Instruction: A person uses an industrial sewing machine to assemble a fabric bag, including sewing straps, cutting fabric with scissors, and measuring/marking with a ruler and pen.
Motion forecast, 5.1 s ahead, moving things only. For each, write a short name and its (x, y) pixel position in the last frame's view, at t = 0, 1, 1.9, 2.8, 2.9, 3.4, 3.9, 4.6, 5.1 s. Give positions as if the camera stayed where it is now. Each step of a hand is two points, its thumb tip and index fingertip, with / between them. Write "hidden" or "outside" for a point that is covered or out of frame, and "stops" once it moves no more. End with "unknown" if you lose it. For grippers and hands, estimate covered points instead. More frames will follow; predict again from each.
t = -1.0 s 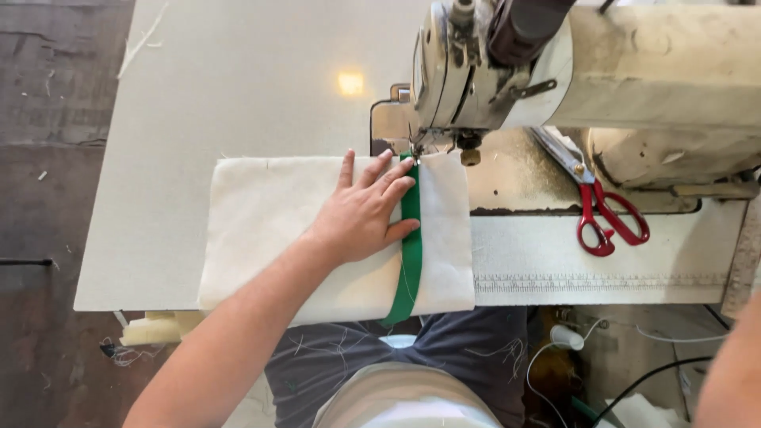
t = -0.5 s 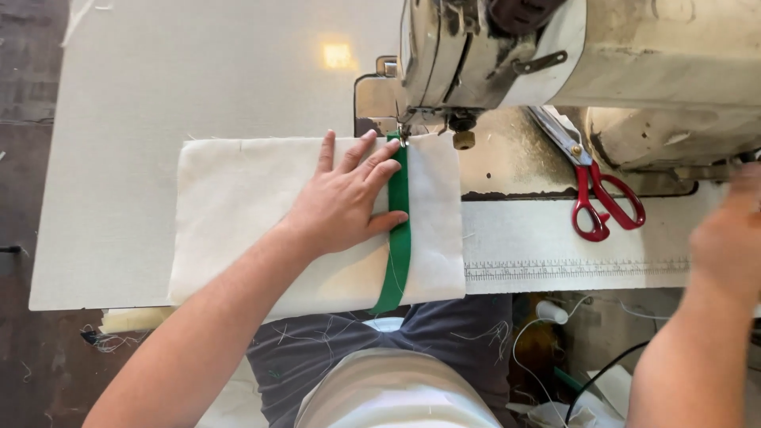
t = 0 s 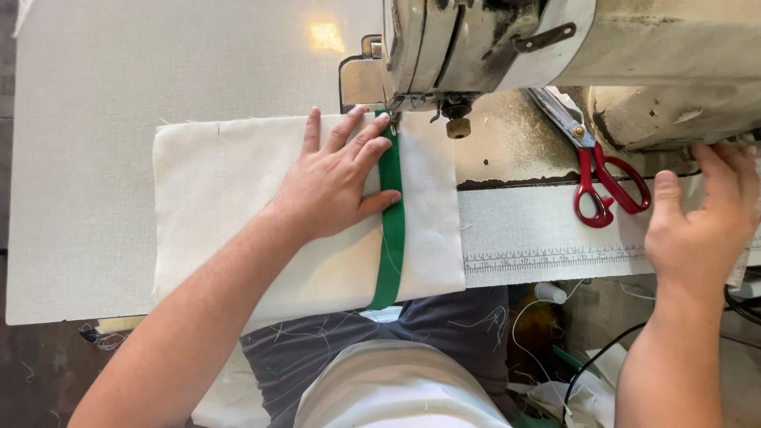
white fabric panel: (307, 216) (312, 213) (312, 216) (309, 211) (309, 210) (306, 207) (299, 190) (303, 189) (307, 195)
green fabric strap: (392, 216) (397, 220) (401, 232) (401, 220) (402, 217) (401, 210) (397, 185) (397, 188) (399, 196)
left hand: (402, 195)/(389, 141) (379, 232)/(384, 219) (73, 263)/(72, 328) (409, 238)/(390, 192) (412, 237)/(390, 192) (410, 250)/(389, 185) (407, 201)/(388, 141) (405, 271)/(392, 200) (414, 271)/(403, 189)
right hand: (668, 174)/(693, 150) (415, 315)/(415, 298) (412, 357)/(402, 354) (441, 312)/(438, 300) (434, 299)/(424, 281) (433, 303)/(418, 278) (416, 269)/(412, 230) (445, 298)/(436, 285) (438, 319)/(442, 313)

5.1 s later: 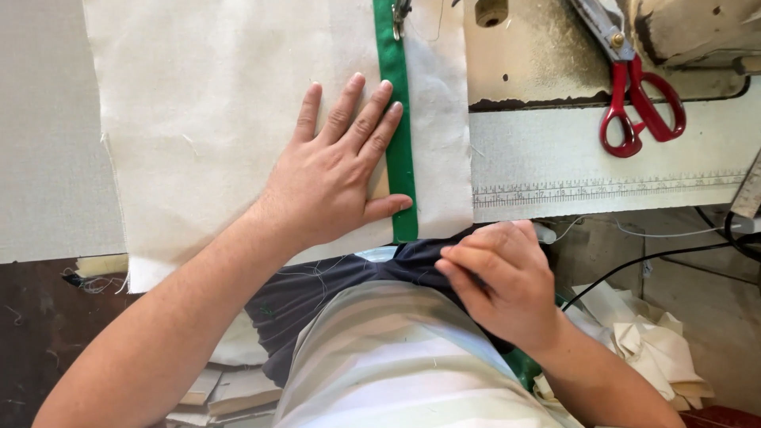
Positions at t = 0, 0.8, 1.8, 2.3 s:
white fabric panel: (285, 114) (282, 120) (278, 103) (272, 75)
green fabric strap: (396, 113) (398, 126) (396, 95) (395, 73)
left hand: (412, 203)/(401, 104) (413, 213)/(400, 104) (413, 212)/(400, 120) (410, 168)/(392, 78)
right hand: (439, 255)/(444, 248) (420, 257)/(425, 246) (436, 246)/(419, 222) (426, 204)/(416, 181)

